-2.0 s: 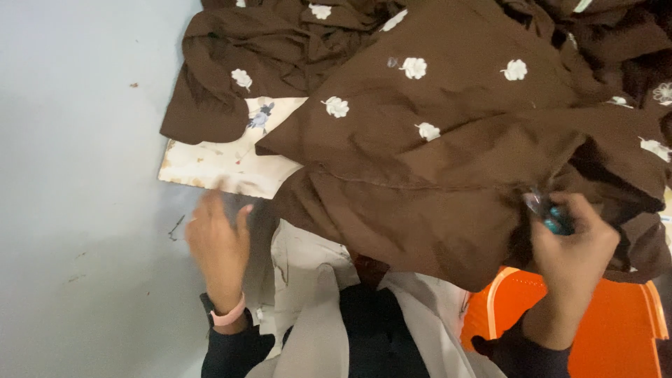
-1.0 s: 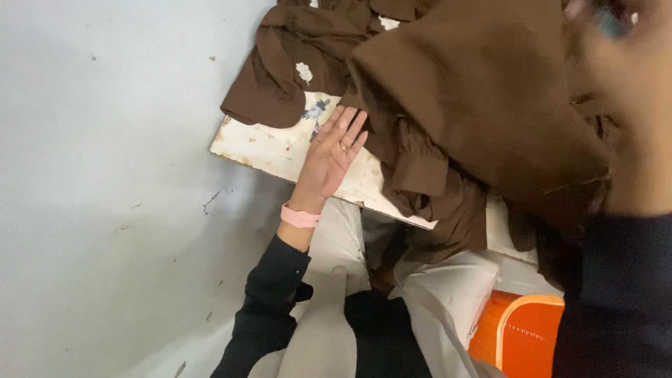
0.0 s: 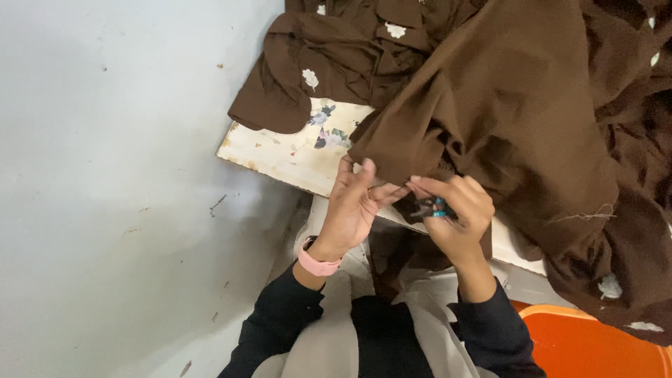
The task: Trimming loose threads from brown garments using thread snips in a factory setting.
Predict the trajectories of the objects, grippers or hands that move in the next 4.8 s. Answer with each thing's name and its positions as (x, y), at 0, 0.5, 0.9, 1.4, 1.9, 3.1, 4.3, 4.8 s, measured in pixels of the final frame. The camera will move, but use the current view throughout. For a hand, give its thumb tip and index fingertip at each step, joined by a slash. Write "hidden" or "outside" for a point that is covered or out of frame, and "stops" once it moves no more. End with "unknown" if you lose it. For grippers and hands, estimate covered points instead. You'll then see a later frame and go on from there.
teal and black thread snips: (435, 209) (449, 269) (426, 303) (421, 303) (437, 250) (451, 244) (422, 243) (433, 243)
brown garment with white flowers: (504, 126) (512, 133) (525, 140) (528, 151) (517, 141) (520, 143) (514, 142) (511, 144)
left hand: (364, 167)/(365, 158) (404, 205)/(388, 164) (423, 241)/(417, 215) (436, 254)/(430, 200) (421, 258)/(404, 190) (406, 238)/(374, 177) (413, 252)/(375, 172) (394, 246)/(359, 177)
right hand: (411, 184)/(412, 182) (419, 246)/(415, 253) (425, 268)/(422, 262) (424, 265)/(427, 270) (436, 251)/(447, 241) (427, 238)/(454, 221) (423, 240)/(428, 233) (407, 224)/(415, 225)

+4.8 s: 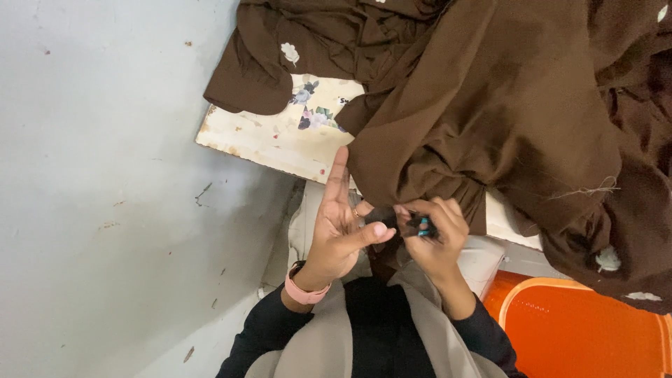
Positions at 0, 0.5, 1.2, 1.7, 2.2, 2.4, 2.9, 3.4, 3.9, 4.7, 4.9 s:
teal and black thread snips: (422, 226) (406, 287) (415, 216) (615, 224) (582, 154) (562, 111) (443, 189) (430, 188) (438, 190) (438, 223) (449, 202)
brown garment with white flowers: (504, 116) (502, 117) (506, 119) (519, 111) (503, 98) (495, 92) (510, 108) (508, 108) (506, 110) (506, 113) (513, 114)
left hand: (381, 230)/(343, 158) (392, 228)/(390, 186) (398, 235)/(387, 182) (353, 181)/(336, 145) (320, 125)/(300, 94) (314, 134)/(301, 107) (391, 156)/(383, 132) (399, 181)/(392, 153) (400, 183)/(392, 158) (396, 182)/(386, 154) (407, 189)/(394, 155)
right hand: (395, 207)/(403, 207) (395, 253)/(395, 251) (415, 219)/(420, 211) (618, 235)/(622, 226) unknown

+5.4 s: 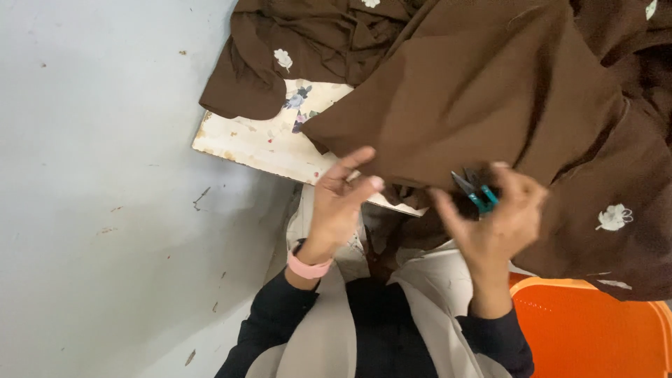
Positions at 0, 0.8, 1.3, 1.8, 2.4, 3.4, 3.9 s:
teal and black thread snips: (478, 193) (513, 237) (388, 219) (387, 220) (398, 237) (488, 232) (479, 237)
brown garment with white flowers: (499, 116) (483, 124) (458, 136) (458, 138) (459, 142) (473, 149) (478, 154)
left hand: (375, 185)/(364, 151) (344, 175)/(337, 147) (350, 213)/(336, 176) (354, 215)/(343, 185) (369, 228)/(357, 191) (415, 245)/(409, 212) (374, 215)/(372, 224)
right hand: (443, 191)/(498, 169) (486, 240)/(494, 218) (373, 227)/(385, 207) (373, 221)/(381, 207) (382, 237)/(390, 224) (485, 241)/(495, 224) (471, 242)/(486, 225)

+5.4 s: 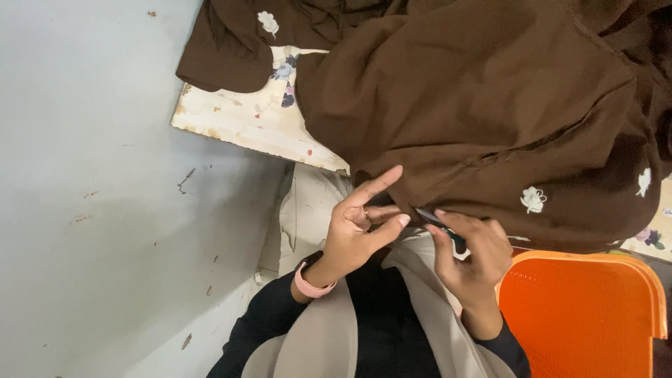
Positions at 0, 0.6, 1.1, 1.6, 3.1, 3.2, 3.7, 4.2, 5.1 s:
teal and black thread snips: (441, 227) (435, 230) (438, 228) (473, 263) (398, 286) (399, 288) (393, 271) (424, 250) (466, 275)
left hand: (406, 219)/(399, 172) (413, 215)/(410, 185) (414, 212)/(402, 170) (405, 203)/(377, 140) (383, 182)/(356, 127) (374, 173)/(346, 124) (374, 169)/(345, 123) (397, 243)/(380, 203) (427, 212)/(421, 170)
right hand: (433, 221)/(441, 220) (427, 221)/(446, 230) (431, 223)/(451, 227) (427, 253)/(433, 247) (401, 266)/(397, 251) (391, 260)/(393, 254) (389, 243)/(391, 234) (439, 231)/(431, 219) (438, 250)/(448, 250)

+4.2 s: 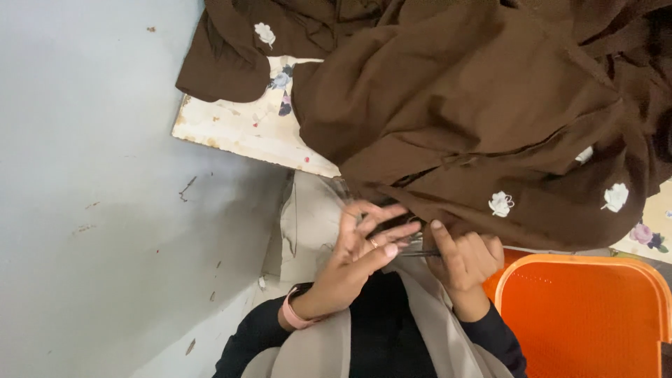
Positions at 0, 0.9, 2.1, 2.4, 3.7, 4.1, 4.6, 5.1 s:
teal and black thread snips: (422, 253) (464, 279) (484, 255) (606, 272) (479, 246) (433, 269) (405, 249) (482, 244)
brown garment with white flowers: (472, 126) (483, 126) (484, 123) (463, 150) (428, 141) stops
left hand: (393, 247)/(377, 207) (423, 215)/(417, 174) (398, 236)/(401, 211) (276, 258)/(265, 251) (409, 226)/(404, 222) (391, 237)/(394, 233) (387, 248)/(389, 245) (237, 229)/(226, 234)
right hand: (437, 234)/(429, 222) (436, 254)/(445, 254) (470, 252)/(488, 241) (589, 236)/(611, 243) (461, 247)/(478, 230) (425, 274)/(439, 261) (404, 256)/(410, 247) (458, 247)/(478, 237)

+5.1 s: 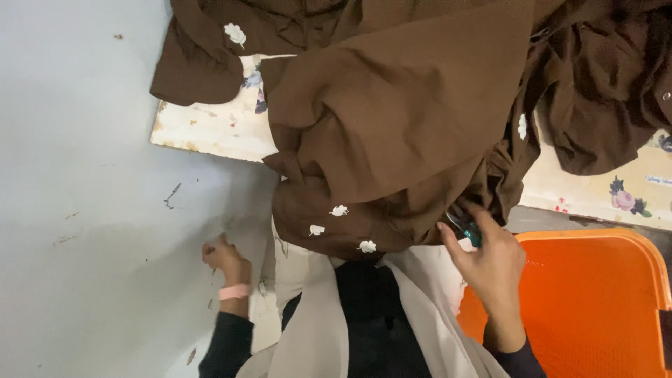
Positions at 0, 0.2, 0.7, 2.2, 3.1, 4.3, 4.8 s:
teal and black thread snips: (466, 227) (487, 242) (488, 304) hidden (442, 185) (436, 244) (414, 244)
brown garment with white flowers: (399, 126) (399, 126) (424, 124) outside (458, 8) (452, 51) (449, 80)
left hand: (228, 234)/(218, 240) (291, 215)/(278, 211) (440, 205)/(444, 211) outside (402, 202)/(392, 142) (379, 185)/(384, 172) (343, 172)/(334, 155)
right hand: (443, 232)/(462, 220) (464, 223)/(464, 220) (512, 260)/(490, 263) outside (406, 171)/(418, 165) (415, 233)/(407, 236) (393, 232)/(388, 236)

